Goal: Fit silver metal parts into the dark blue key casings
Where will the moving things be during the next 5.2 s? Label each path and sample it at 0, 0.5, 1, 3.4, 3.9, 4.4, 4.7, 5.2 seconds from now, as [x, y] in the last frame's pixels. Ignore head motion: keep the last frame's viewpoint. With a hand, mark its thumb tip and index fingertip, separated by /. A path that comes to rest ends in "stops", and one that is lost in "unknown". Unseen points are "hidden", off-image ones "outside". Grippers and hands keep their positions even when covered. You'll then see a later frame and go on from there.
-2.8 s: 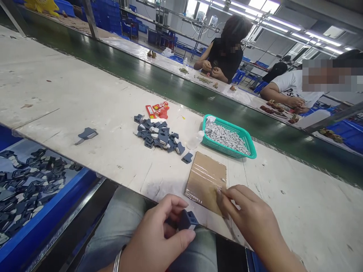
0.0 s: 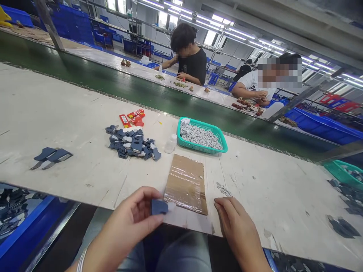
dark blue key casing: [161, 207] [164, 222] [169, 241] [174, 217] [151, 199] [97, 170] [66, 154] [66, 154]

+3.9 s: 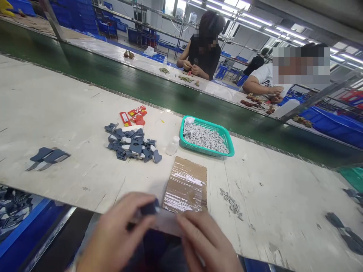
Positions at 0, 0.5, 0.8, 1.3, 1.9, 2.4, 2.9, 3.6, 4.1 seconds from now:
dark blue key casing: [149, 208] [94, 175] [63, 156] stops
dark blue key casing: [157, 157] [157, 157] [157, 157] [158, 160] [158, 214] [168, 222] [167, 227] [173, 225] [171, 231]
small silver metal part: hidden hidden hidden hidden [219, 214] [218, 212] [196, 197] [188, 220] [178, 234]
right hand: [195, 232]/[181, 219] [226, 192]/[225, 193] [221, 203]/[220, 205] [222, 202]/[219, 203] [224, 218]/[220, 214] [223, 220]/[217, 215] [201, 200]/[198, 207] [195, 223]/[188, 225] [190, 242]/[179, 246]

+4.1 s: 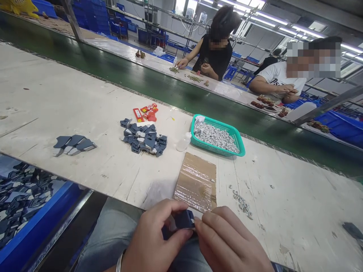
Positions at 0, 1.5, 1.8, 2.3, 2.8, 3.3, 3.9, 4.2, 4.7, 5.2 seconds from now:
dark blue key casing: [184, 220] [91, 159] stops
dark blue key casing: hidden [150, 146] [162, 172] [181, 218] [182, 215] [189, 219] [180, 220] [134, 169] [115, 158] [95, 148]
small silver metal part: hidden hidden [228, 204] [205, 191] [208, 192] [197, 216] [187, 218] hidden hidden hidden
left hand: [184, 227]/[188, 207] [151, 149]/[153, 142] [165, 177]/[160, 164] [182, 226]/[187, 206] [184, 228]/[185, 205] [187, 232]/[191, 207] [182, 230]/[187, 210] [138, 177]/[137, 164] [123, 151]/[122, 142] [151, 150]/[155, 146]
right hand: [206, 228]/[195, 232] [230, 209]/[228, 206] [230, 205]/[229, 208] [207, 197]/[205, 203] [211, 194]/[211, 201] [207, 223]/[198, 226] [203, 234]/[189, 226] [229, 208]/[223, 198] [236, 187]/[234, 190] [229, 203]/[228, 204]

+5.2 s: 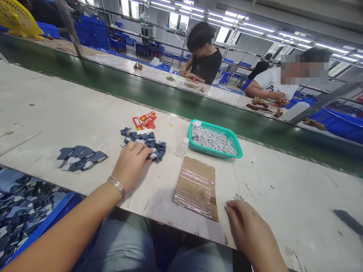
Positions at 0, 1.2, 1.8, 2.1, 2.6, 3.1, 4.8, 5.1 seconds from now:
dark blue key casing: hidden [182, 228] [178, 227] [184, 225] [184, 229] [176, 234] hidden hidden
small clear glue bottle: [182, 147] [182, 147] [182, 147] [182, 147] [182, 147] [182, 147] [231, 206] [226, 205]
small silver metal part: hidden [221, 203] [202, 193] [207, 197] [192, 228] [185, 232] hidden hidden
left hand: [150, 157]/[153, 152] [184, 227]/[185, 211] [186, 238]/[183, 215] [189, 238]/[188, 211] [187, 241]/[188, 216] [182, 242]/[188, 224] unknown
right hand: [229, 205]/[228, 207] [227, 205]/[224, 208] [207, 198]/[206, 207] [214, 199]/[211, 205] [204, 232]/[195, 236] [196, 235]/[189, 244] [229, 202]/[234, 203] [223, 200]/[228, 204]

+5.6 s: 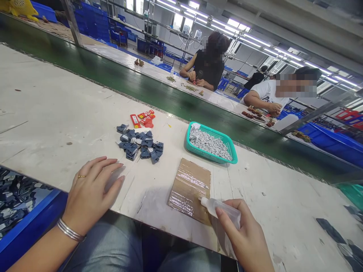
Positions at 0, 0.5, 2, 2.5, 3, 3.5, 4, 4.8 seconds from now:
dark blue key casing: hidden hidden [151, 179] [156, 182] [156, 182] [156, 182] [156, 181] [169, 215]
pile of dark blue key casings: [140, 144] [140, 144] [143, 153] [159, 157] [159, 152] stops
small clear glue bottle: [221, 211] [220, 188] [175, 138] stops
left hand: [122, 176]/[122, 166] [121, 176]/[122, 165] [145, 158]/[146, 147] [148, 173]/[144, 151] [128, 163]/[129, 154] [149, 184]/[162, 178] [159, 185]/[159, 180] [172, 213]/[173, 197]
right hand: [219, 205]/[223, 210] [219, 190]/[220, 178] [150, 186]/[157, 161] [243, 216]/[239, 211] [233, 204]/[230, 202] [228, 222]/[226, 215] [226, 219]/[222, 215] [228, 223]/[224, 220]

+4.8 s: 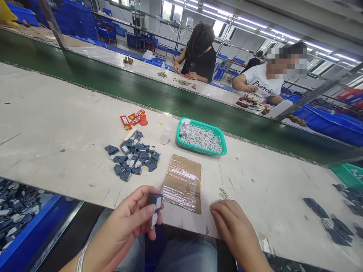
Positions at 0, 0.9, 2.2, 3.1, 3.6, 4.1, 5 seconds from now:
dark blue key casing: [155, 207] [152, 211] [159, 218] [166, 226] [145, 212] [54, 157] [55, 158]
small silver metal part: [210, 208] [211, 205] [190, 191] [174, 226] hidden hidden hidden
left hand: [157, 205]/[159, 192] [155, 209]/[156, 196] [164, 226]/[166, 207] [170, 235]/[173, 212] [148, 216]/[151, 201] [67, 156]/[58, 147] [131, 181]/[130, 179]
right hand: [214, 210]/[211, 207] [214, 209]/[210, 206] [193, 193]/[193, 197] [182, 233]/[174, 235] [188, 225]/[175, 214] [222, 185]/[223, 191] [215, 216]/[214, 210]

